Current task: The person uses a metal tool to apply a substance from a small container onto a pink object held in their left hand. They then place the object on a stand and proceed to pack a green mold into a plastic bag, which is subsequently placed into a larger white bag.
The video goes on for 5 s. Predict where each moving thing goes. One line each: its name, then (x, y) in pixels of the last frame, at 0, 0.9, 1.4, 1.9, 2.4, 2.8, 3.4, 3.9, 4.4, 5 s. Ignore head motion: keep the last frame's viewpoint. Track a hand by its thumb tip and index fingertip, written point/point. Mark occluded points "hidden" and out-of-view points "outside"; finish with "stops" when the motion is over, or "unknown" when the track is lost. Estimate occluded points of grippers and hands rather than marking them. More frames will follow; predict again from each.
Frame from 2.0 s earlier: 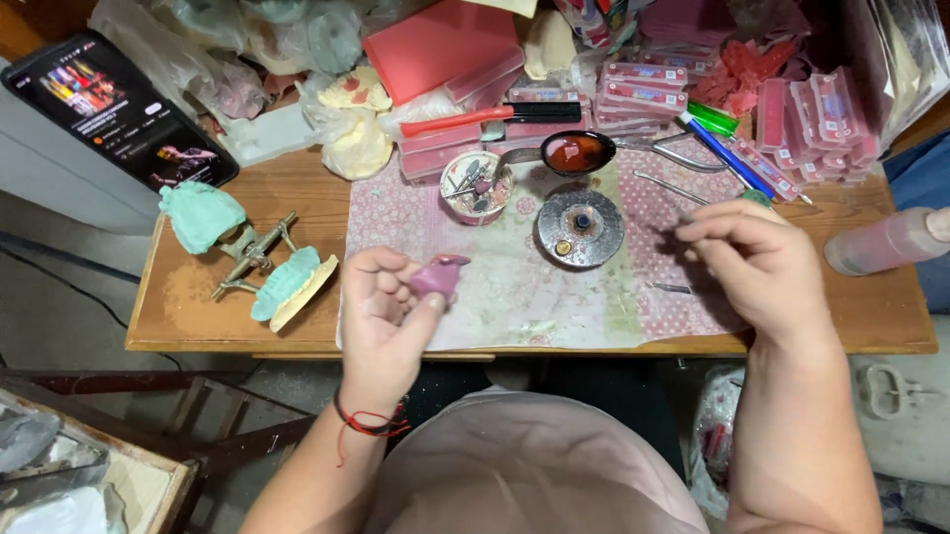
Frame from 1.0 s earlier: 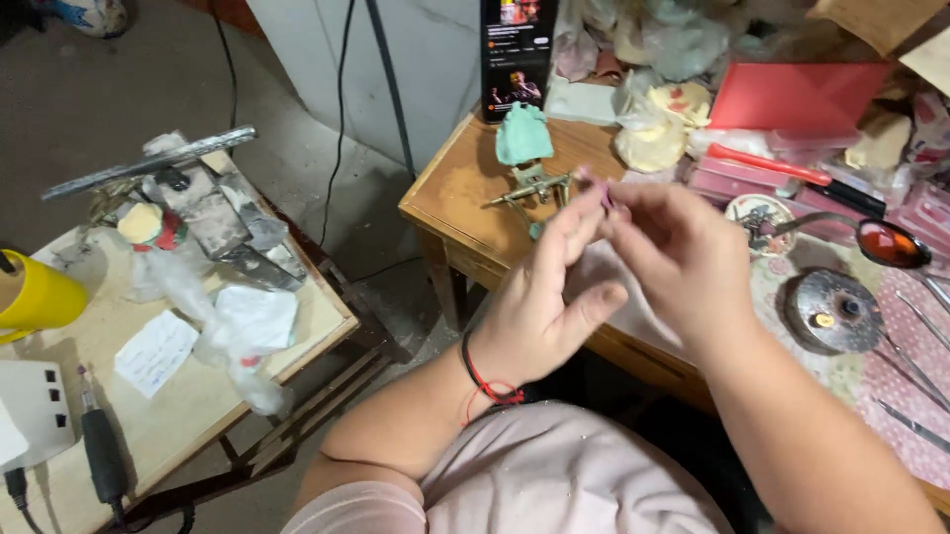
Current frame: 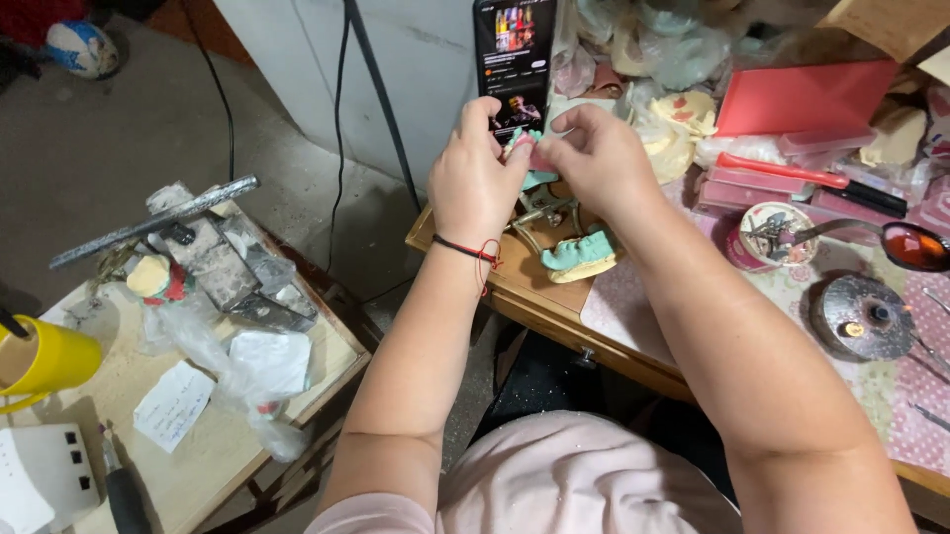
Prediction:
pink wax denture plate: (531, 150) (534, 162) (555, 251) (545, 252) (531, 253) hidden hidden hidden hidden hidden
green dental mold on metal articulator: (554, 220) (552, 219) (573, 242) (527, 283) (529, 222) (591, 236) (641, 273) (629, 260) (638, 261) (638, 261)
left hand: (525, 146)/(497, 113) (513, 155)/(520, 155) (567, 259)/(566, 194) (548, 322)/(521, 238) (554, 273)/(529, 192) (590, 284)/(621, 208) (619, 303)/(684, 269) (609, 332)/(637, 299) (407, 456)/(400, 481) (612, 205)/(604, 184)
right hand: (540, 146)/(553, 139) (586, 277)/(595, 240) (586, 289)/(584, 248) (544, 371)/(562, 259) (512, 302)/(585, 228) (554, 392)/(587, 298) (858, 489)/outside unknown

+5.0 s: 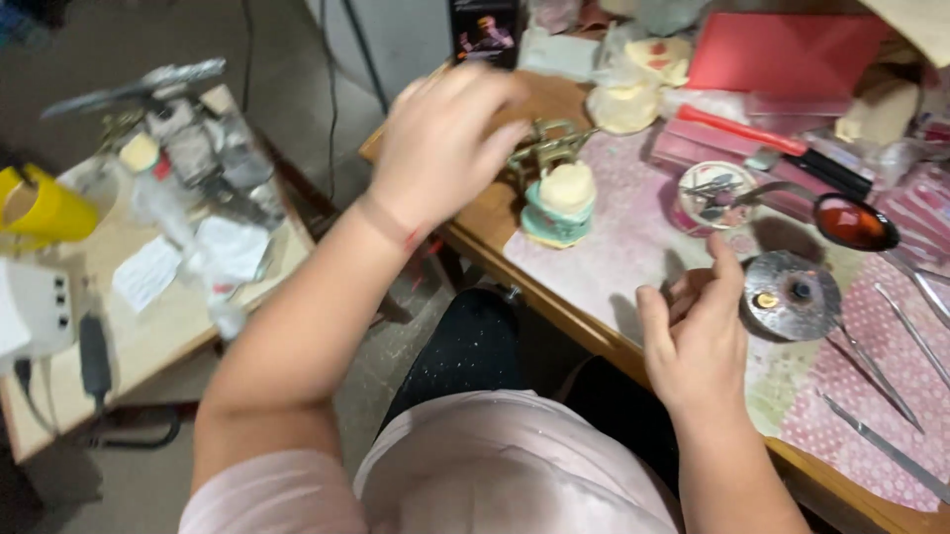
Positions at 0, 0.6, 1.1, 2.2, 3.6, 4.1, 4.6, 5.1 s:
pink wax denture plate: hidden hidden hidden (521, 213) hidden (565, 196) (504, 251) hidden
green dental mold on metal articulator: (557, 193) (557, 193) (557, 193) (557, 193) (557, 193) (575, 185) (501, 255) (545, 176)
clear plastic bag: hidden hidden (422, 187) (372, 318) (283, 249) (308, 129) (518, 167) (503, 185)
left hand: (524, 125)/(519, 102) outside (400, 222)/(366, 209) (292, 397)/(269, 347) (135, 283)/(125, 193) (146, 175)/(40, 41) (379, 249)/(390, 190) (355, 250)/(303, 159)
right hand: (650, 295)/(718, 240) (651, 302)/(698, 259) (440, 318)/(484, 211) (336, 280)/(331, 295) (514, 255)/(488, 206) (568, 235)/(602, 143) (495, 315)/(539, 210) (477, 203)/(533, 100)

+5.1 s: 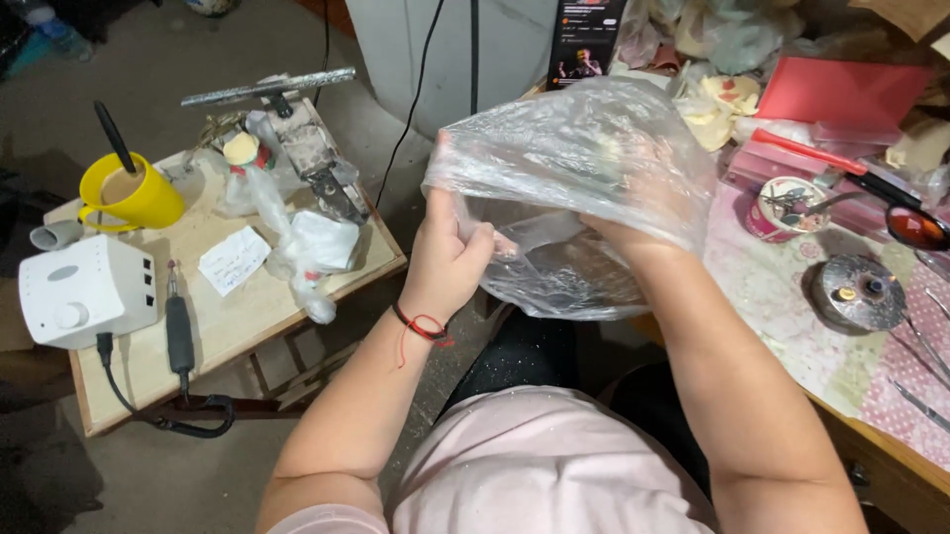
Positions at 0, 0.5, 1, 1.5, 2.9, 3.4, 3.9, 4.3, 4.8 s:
green dental mold on metal articulator: (653, 171) (600, 161) (603, 173) stops
clear plastic bag: (572, 193) (590, 196) (588, 195) (588, 195) (637, 176) (587, 196) (584, 185) (585, 189) (575, 192)
white handwritten paper note: (235, 260) (235, 260) (236, 328) hidden hidden (620, 138) stops
left hand: (478, 228)/(446, 143) (445, 278)/(441, 247) (215, 363)/(235, 344) (526, 337)/(519, 342) (481, 194)/(481, 193) (488, 215)/(465, 232) (522, 173)/(587, 157) (481, 142)/(532, 212) (541, 174)/(532, 170)
right hand: (575, 198)/(635, 109) (603, 257)/(619, 206) (680, 263)/(664, 252) (561, 341)/(516, 289) (677, 292)/(693, 191) (680, 314)/(701, 303) (549, 316)/(553, 318) (557, 126)/(550, 121) (552, 142)/(536, 130)

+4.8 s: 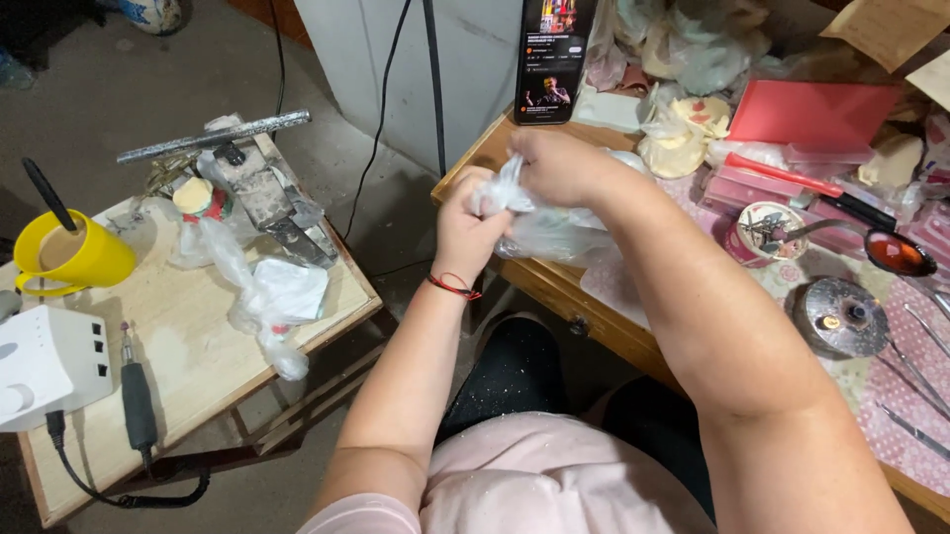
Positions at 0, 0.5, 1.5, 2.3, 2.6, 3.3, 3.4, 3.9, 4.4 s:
green dental mold on metal articulator: (552, 225) (552, 225) (552, 225) hidden hidden hidden hidden hidden (229, 469)
clear plastic bag: (549, 220) (557, 226) (569, 207) (586, 202) (537, 257) (354, 385) (350, 384) (324, 405) (243, 451)
white handwritten paper note: (590, 184) (590, 184) (590, 184) (572, 209) (510, 290) (301, 417) (296, 421) (272, 445) (178, 484)
left hand: (512, 214)/(502, 211) (508, 201)/(493, 197) (558, 315)/(535, 328) (580, 212)/(527, 144) (544, 325)/(509, 236) (342, 397)/(325, 369) (339, 402)/(321, 373) (321, 418)/(296, 394) (173, 473)/(208, 437)
right hand: (521, 178)/(504, 165) (520, 211)/(506, 180) (554, 129)/(538, 116) (600, 206)/(633, 180) (529, 289)/(568, 231) (309, 403)/(334, 333) (286, 403)/(317, 348) (270, 413)/(286, 392) (236, 384)/(242, 327)

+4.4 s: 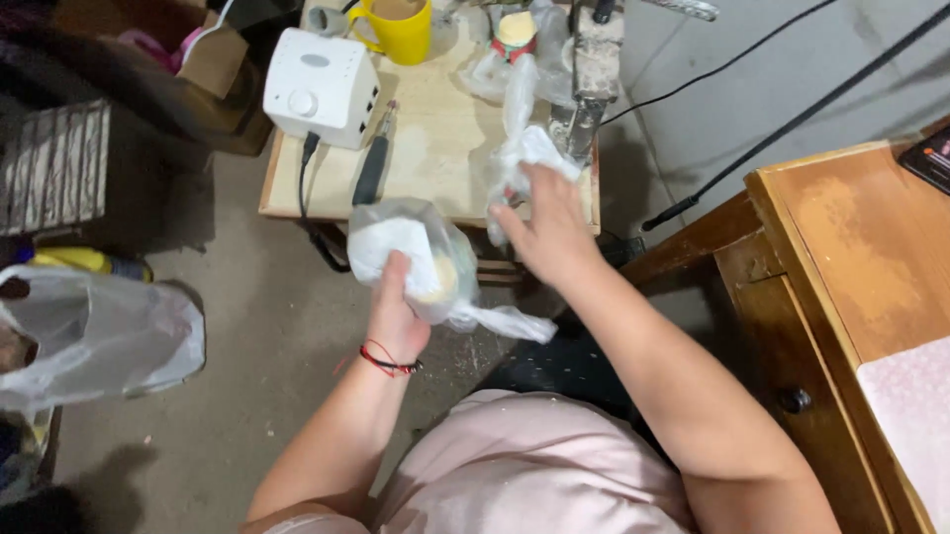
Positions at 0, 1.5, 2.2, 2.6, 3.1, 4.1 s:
green dental mold on metal articulator: (436, 271) outside outside outside hidden hidden
clear plastic bag: (416, 263) outside outside outside outside hidden
white handwritten paper note: (392, 252) outside outside outside outside hidden
knotted plastic bag with dental mold and note: (531, 166) outside outside outside outside outside
left hand: (398, 242)/(419, 234) outside outside outside outside outside
right hand: (492, 210)/(520, 167) outside outside outside outside outside

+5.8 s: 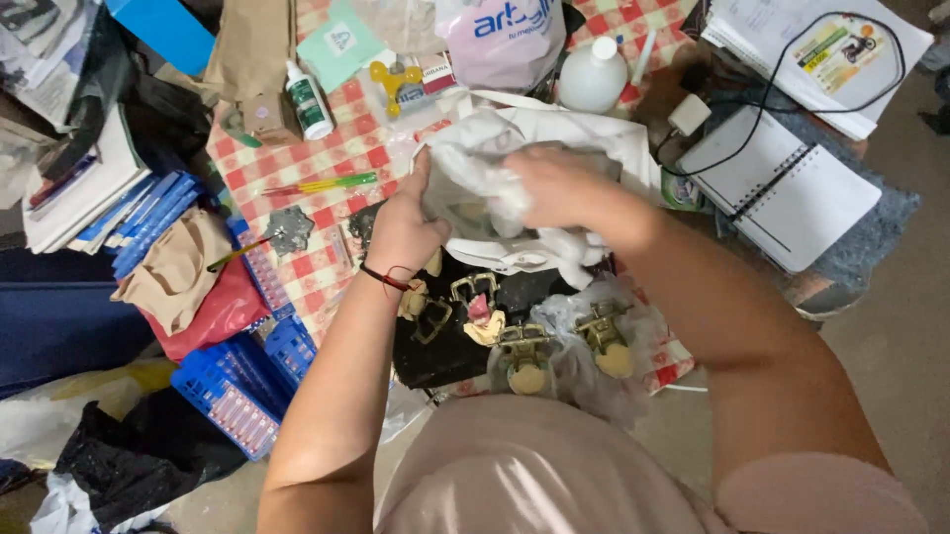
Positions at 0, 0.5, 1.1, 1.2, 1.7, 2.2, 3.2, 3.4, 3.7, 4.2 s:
knotted plastic bag with dental mold and note: (493, 181) (525, 174) hidden hidden hidden hidden hidden hidden hidden hidden
large white tote bag: (537, 185) (527, 176) (545, 220) (545, 220) hidden hidden hidden hidden hidden hidden
left hand: (447, 227)/(429, 152) (426, 221)/(420, 146) (472, 445)/(464, 361) (470, 515)/(487, 443) outside outside outside outside outside outside
right hand: (525, 222)/(507, 174) (558, 209)/(547, 142) (654, 511)/(670, 466) outside outside outside outside outside outside outside

